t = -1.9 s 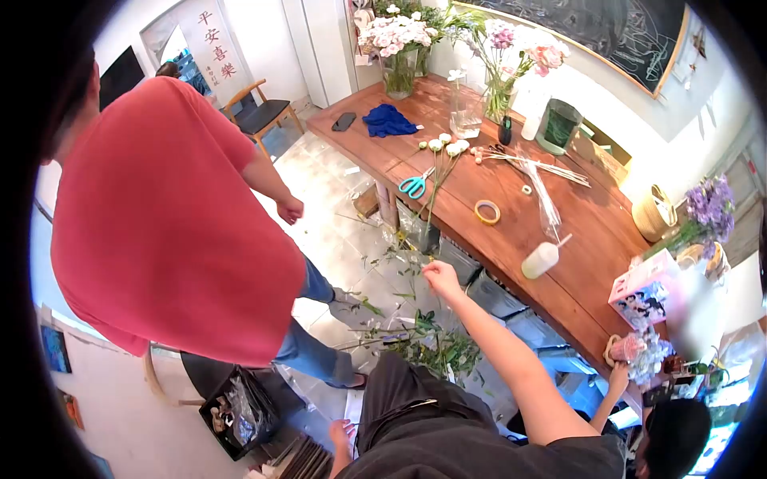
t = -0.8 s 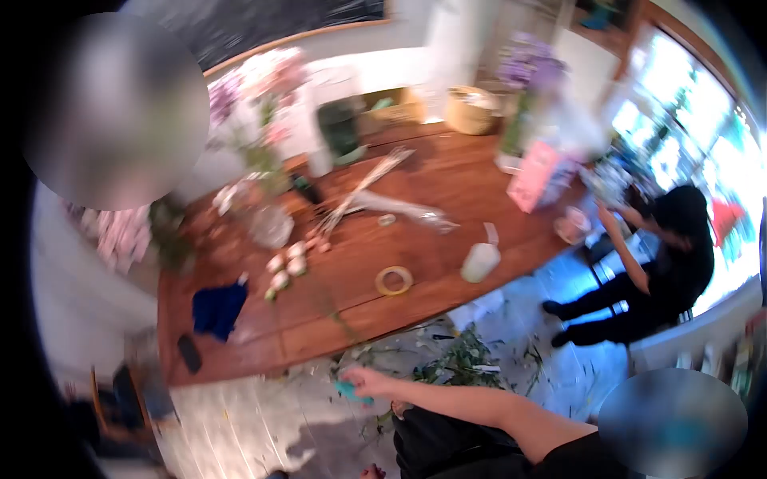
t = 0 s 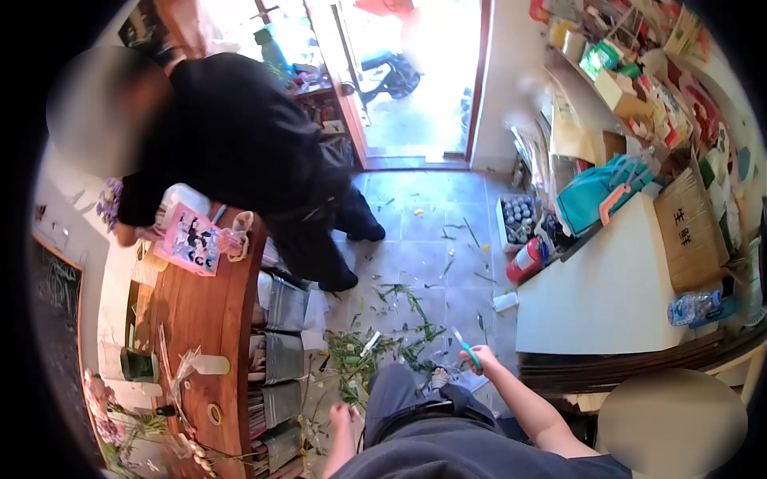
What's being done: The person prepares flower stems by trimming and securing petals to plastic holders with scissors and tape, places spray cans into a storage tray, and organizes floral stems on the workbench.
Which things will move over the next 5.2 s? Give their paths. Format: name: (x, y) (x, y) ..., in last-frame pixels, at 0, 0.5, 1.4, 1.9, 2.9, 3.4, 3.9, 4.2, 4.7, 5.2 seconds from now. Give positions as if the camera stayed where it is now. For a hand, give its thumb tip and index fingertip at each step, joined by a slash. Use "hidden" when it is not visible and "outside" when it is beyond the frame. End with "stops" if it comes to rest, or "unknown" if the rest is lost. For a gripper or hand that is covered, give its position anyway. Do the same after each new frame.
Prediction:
teal-handled scissors: (467, 351) (501, 291) (435, 105) (339, 78) (266, 74) (254, 77) (238, 74) (237, 76) stops
left hand: (347, 404)/(345, 403) (376, 317)/(379, 316) (360, 175)/(360, 173) (262, 104)/(260, 106) (226, 99)/(227, 98) (223, 102)/(225, 99) (220, 100)/(224, 101) stops
right hand: (460, 353)/(464, 356) (500, 309)/(504, 312) (447, 125)/(449, 125) (353, 95)/(353, 98) (284, 88)/(282, 92) (275, 89)/(270, 94) (252, 88)/(250, 95) (246, 87)/(245, 94) (244, 90)/(243, 97) (243, 92)/(241, 99)

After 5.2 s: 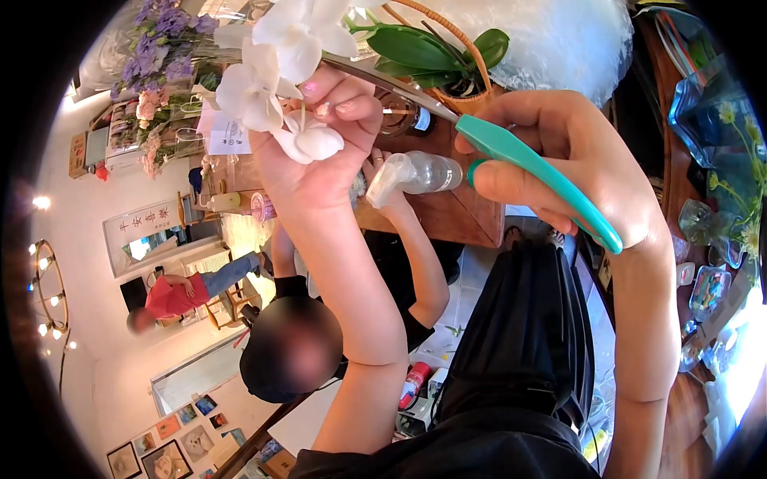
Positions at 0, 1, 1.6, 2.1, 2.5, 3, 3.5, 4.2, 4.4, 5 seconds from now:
teal-handled scissors: (470, 128) (603, 376) outside (355, 469) (293, 430) (226, 332) (224, 224) (228, 203) stops
white orchid sprig with two blooms: (282, 114) (456, 354) outside (297, 445) (268, 408) (231, 362) (208, 303) (201, 280) (196, 250) (189, 212)
left hand: (250, 86)/(290, 66) (452, 346)/(473, 334) (327, 478)/outside (293, 446)/(293, 444) (270, 412)/(271, 409) (231, 365)/(232, 363) (209, 307)/(209, 305) (200, 284)/(201, 281) (195, 253)/(196, 250) (188, 209)/(188, 209)
right hand: (481, 176)/(472, 135) (586, 423)/(576, 380) outside outside/(341, 474) (284, 445)/(289, 438) (220, 341)/(224, 339) (216, 235)/(219, 228) (178, 204)/(178, 202) (202, 165)/(204, 164) (201, 193)/(203, 194)

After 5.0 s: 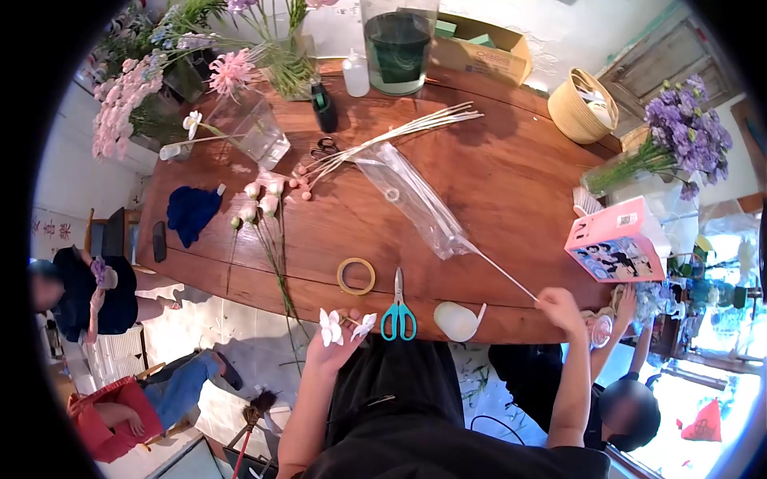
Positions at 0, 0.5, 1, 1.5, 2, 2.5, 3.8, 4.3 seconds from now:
white orchid sprig with two blooms: (345, 326) (345, 314) (287, 308) (328, 313) (336, 321) (336, 342) (283, 347) (264, 342)
clear flower water tube with long stick: (494, 266) (363, 333) (317, 330) (341, 320) (346, 331) (348, 352) (213, 337) (224, 359)
clear plastic bag of water tubes: (413, 201) (413, 201) (402, 184) (399, 170) (405, 172) (408, 171) (450, 208) (447, 215)
left hand: (326, 313)/(342, 316) (320, 309)/(340, 304) (273, 304)/(279, 296) (310, 302)/(316, 296) (318, 312)/(324, 309) (321, 336)/(328, 329) (248, 358)/(246, 355) (217, 347)/(219, 343)
right hand: (538, 302)/(539, 305) (501, 334)/(498, 336) (432, 230)/(415, 220) (393, 171)/(388, 153) (388, 161)/(387, 150) (390, 163)/(389, 158) (500, 264)/(493, 269) (403, 295)/(400, 292)

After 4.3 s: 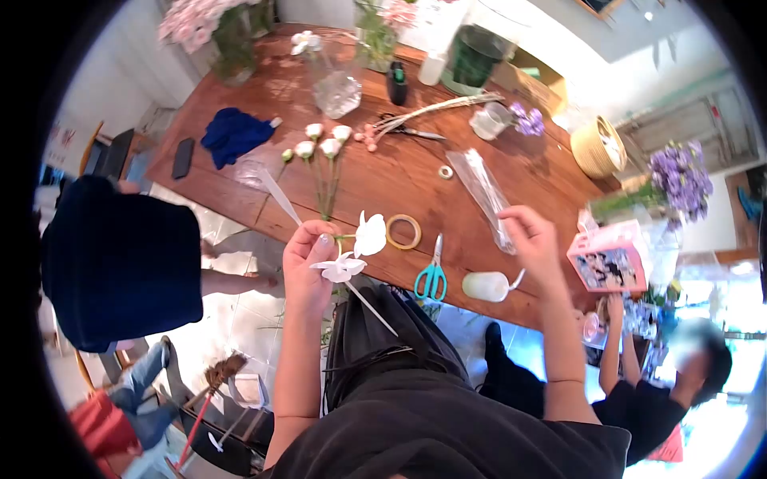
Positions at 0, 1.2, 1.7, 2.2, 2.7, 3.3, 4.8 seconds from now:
white orchid sprig with two blooms: (355, 249) (420, 258) (405, 250) (410, 267) stops
clear flower water tube with long stick: (324, 249) (381, 242) (372, 248) (375, 263) (393, 269) (353, 280) (298, 283)
translucent squeeze bottle with bent spout: (487, 286) (487, 286) (487, 286) (487, 286) (495, 278) (452, 334) (408, 345)
left hand: (323, 232)/(325, 229) (406, 249)/(405, 240) (377, 258)/(382, 246) (376, 269)/(383, 260) (396, 270)/(402, 259) (364, 283)/(367, 265) (323, 285)/(315, 260)
right hand: (518, 216)/(512, 215) (422, 252)/(424, 243) (416, 248)/(416, 245) (463, 303)/(477, 300) (481, 280)/(507, 272) (453, 369)/(437, 313) (408, 368)/(407, 300)

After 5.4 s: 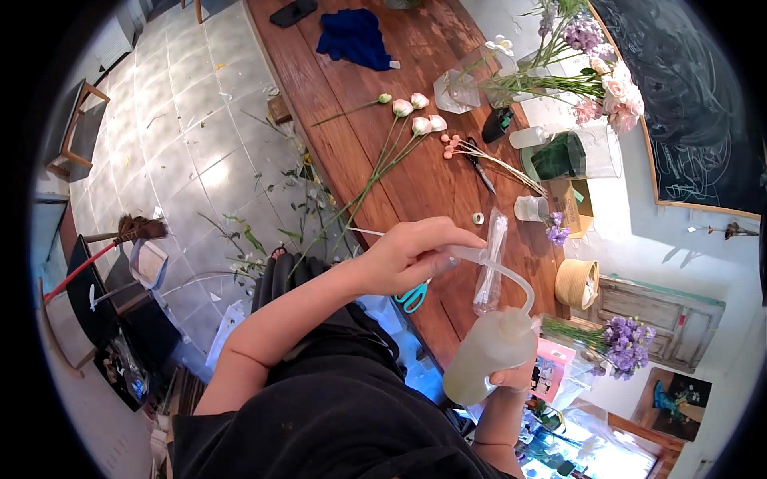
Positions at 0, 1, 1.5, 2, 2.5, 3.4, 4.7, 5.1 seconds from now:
white orchid sprig with two blooms: (408, 270) (408, 270) (408, 270) hidden hidden hidden (405, 267) (428, 289)
clear flower water tube with long stick: (431, 245) (433, 282) (434, 300) (452, 308) (423, 369) (361, 474) (254, 246) (244, 226)
translucent squeeze bottle with bent spout: (489, 354) (475, 311) (472, 303) stops

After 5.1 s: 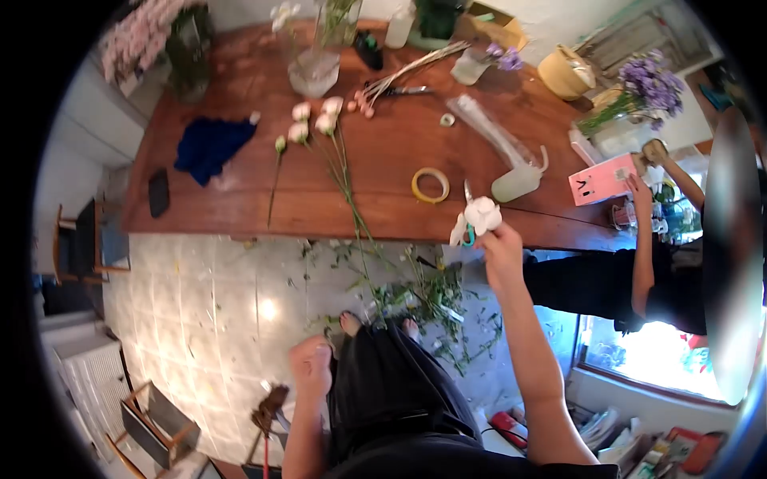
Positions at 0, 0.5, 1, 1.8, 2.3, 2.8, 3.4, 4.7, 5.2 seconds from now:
white orchid sprig with two blooms: (476, 220) (510, 312) (506, 361) (507, 356) (500, 337) (496, 326) (513, 320) (508, 310) (486, 316)
clear flower water tube with long stick: (312, 357) (369, 401) (504, 469) outside (476, 474) (481, 458) (497, 450) hidden hidden
left hand: (323, 344)/(322, 362) (476, 420)/(493, 382) outside/(521, 450) outside outside/(484, 460) (478, 470)/(491, 447) (490, 468)/(505, 438) (506, 442)/(513, 421) (490, 454)/(491, 440)
right hand: (478, 230)/(476, 226) (535, 414)/(561, 374) outside/(549, 468) outside outside/(498, 474) (486, 462)/(497, 452) outside/(508, 412) (529, 423)/(543, 362) (495, 396)/(506, 358)

